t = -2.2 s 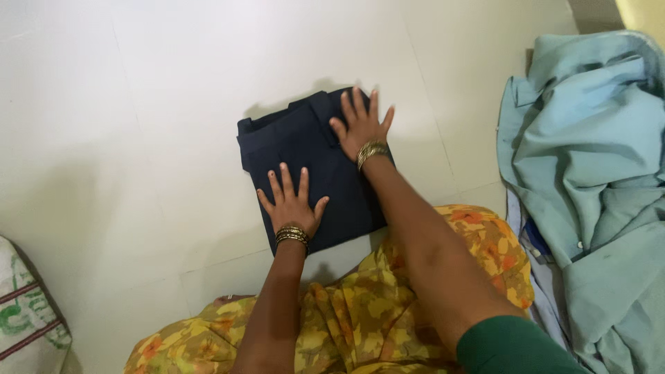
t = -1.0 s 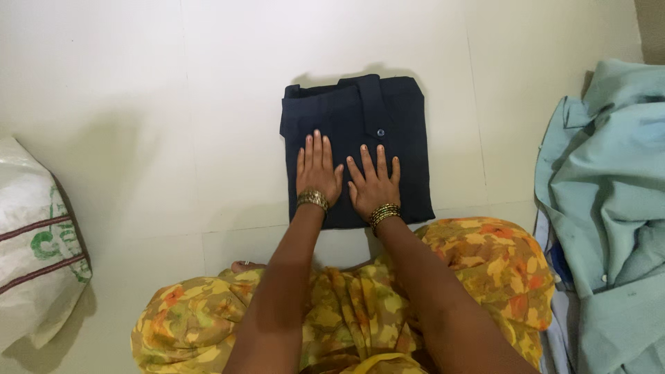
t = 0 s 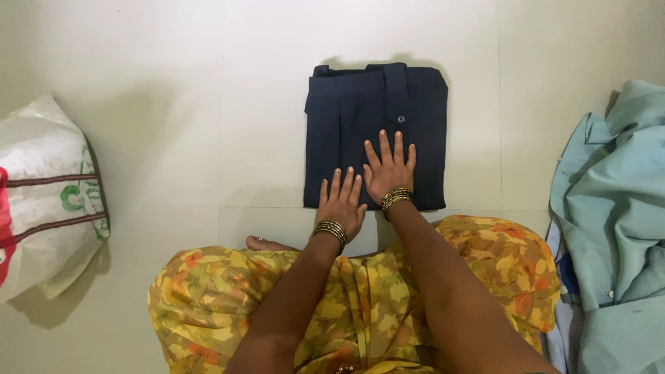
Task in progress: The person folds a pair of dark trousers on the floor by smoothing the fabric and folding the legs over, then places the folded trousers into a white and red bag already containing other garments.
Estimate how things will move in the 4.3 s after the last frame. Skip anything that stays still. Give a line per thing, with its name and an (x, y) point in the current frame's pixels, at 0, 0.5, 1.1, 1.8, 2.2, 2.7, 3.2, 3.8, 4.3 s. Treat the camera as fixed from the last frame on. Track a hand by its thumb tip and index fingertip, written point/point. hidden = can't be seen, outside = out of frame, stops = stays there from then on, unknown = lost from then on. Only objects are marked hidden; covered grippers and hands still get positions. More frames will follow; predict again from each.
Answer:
left hand: (364, 204)/(357, 175) (356, 141)/(344, 114) (348, 155)/(352, 133) (321, 188)/(313, 177) (299, 180)/(298, 176) (342, 149)/(328, 148) (342, 147)/(344, 144) (335, 161)/(331, 154) (338, 172)/(339, 153)
right hand: (366, 166)/(368, 142) (363, 166)/(366, 142) (365, 160)/(367, 135) (353, 202)/(345, 178) (353, 202)/(349, 194) (358, 198)/(352, 190) (359, 195)/(353, 189) (372, 178)/(380, 158) (338, 155)/(348, 132)

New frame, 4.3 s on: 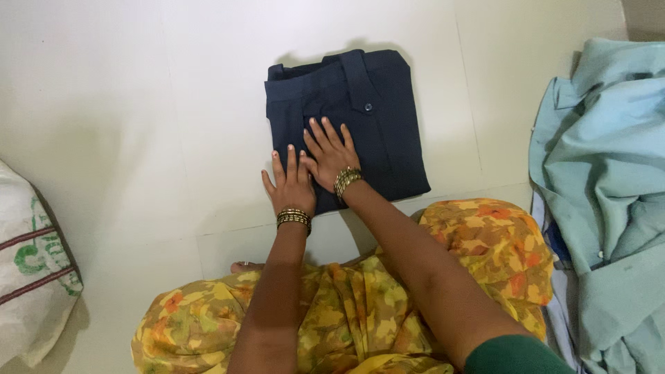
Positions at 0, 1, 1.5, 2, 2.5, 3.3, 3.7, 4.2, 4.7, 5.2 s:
dark navy folded trousers: (347, 129) (347, 129) (347, 129) (347, 129) (347, 129) (347, 129) (347, 129) (347, 129) (333, 134) (331, 161)
left hand: (306, 176)/(303, 155) (315, 168)/(286, 146) (336, 143)/(311, 117) (340, 140)/(331, 112) (337, 144)/(323, 116) (317, 245)/(301, 211) (320, 248)/(308, 215) (317, 233)/(293, 201) (298, 201)/(251, 186) (292, 212)/(275, 201)
right hand: (301, 159)/(308, 131) (346, 173)/(358, 145) (353, 175)/(369, 147) (357, 103)/(381, 77) (359, 103)/(380, 76) (361, 223)/(358, 189) (373, 210)/(371, 181) (338, 226)/(342, 188) (384, 166)/(423, 146) (380, 179)/(384, 168)

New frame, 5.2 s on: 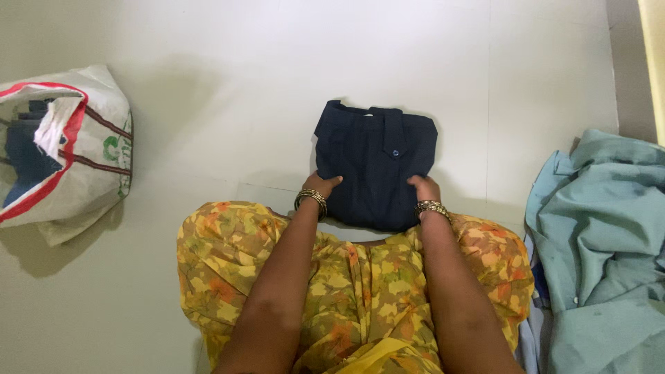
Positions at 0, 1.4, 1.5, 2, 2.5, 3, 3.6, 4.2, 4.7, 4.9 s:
dark navy folded trousers: (374, 166) (404, 174) (405, 170) (345, 114) (72, 239) (123, 223) (145, 225) (88, 176) stops
white bag with red trim: (62, 153) (62, 153) (32, 132) (91, 170) (130, 142) (126, 146) (99, 139) (103, 152) (137, 163) (137, 163)
left hand: (342, 178)/(328, 174) (126, 156)/(42, 121) (99, 181)/(35, 146) (149, 223)/(154, 215) (67, 247)/(58, 254) (24, 238)/(44, 248) (63, 265)/outside (75, 259)/outside (135, 213)/(82, 195) (174, 203)/(136, 185)
right hand: (411, 177)/(413, 177) (404, 182)/(415, 184) (407, 175)/(423, 176) (358, 134)/(355, 115) (105, 213)/(109, 207) (114, 190)/(122, 189) (131, 194)/(147, 193) (106, 160)/(135, 136) (159, 173)/(154, 149) (256, 173)/(250, 148)

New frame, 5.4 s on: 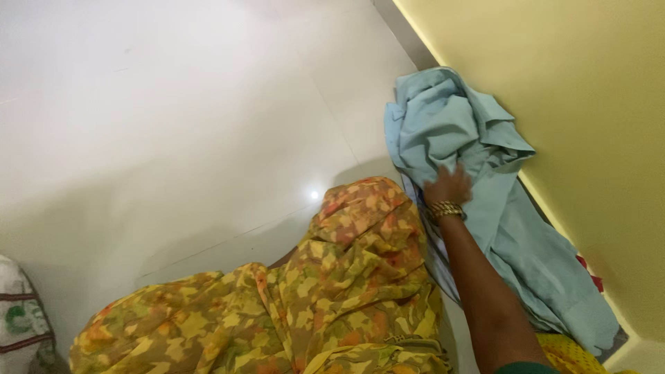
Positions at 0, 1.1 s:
light blue shirt: (483, 187) (504, 163)
left hand: (76, 331)/(47, 338) (146, 259)/(158, 256)
right hand: (426, 185)/(441, 169) (610, 130)/(593, 112)

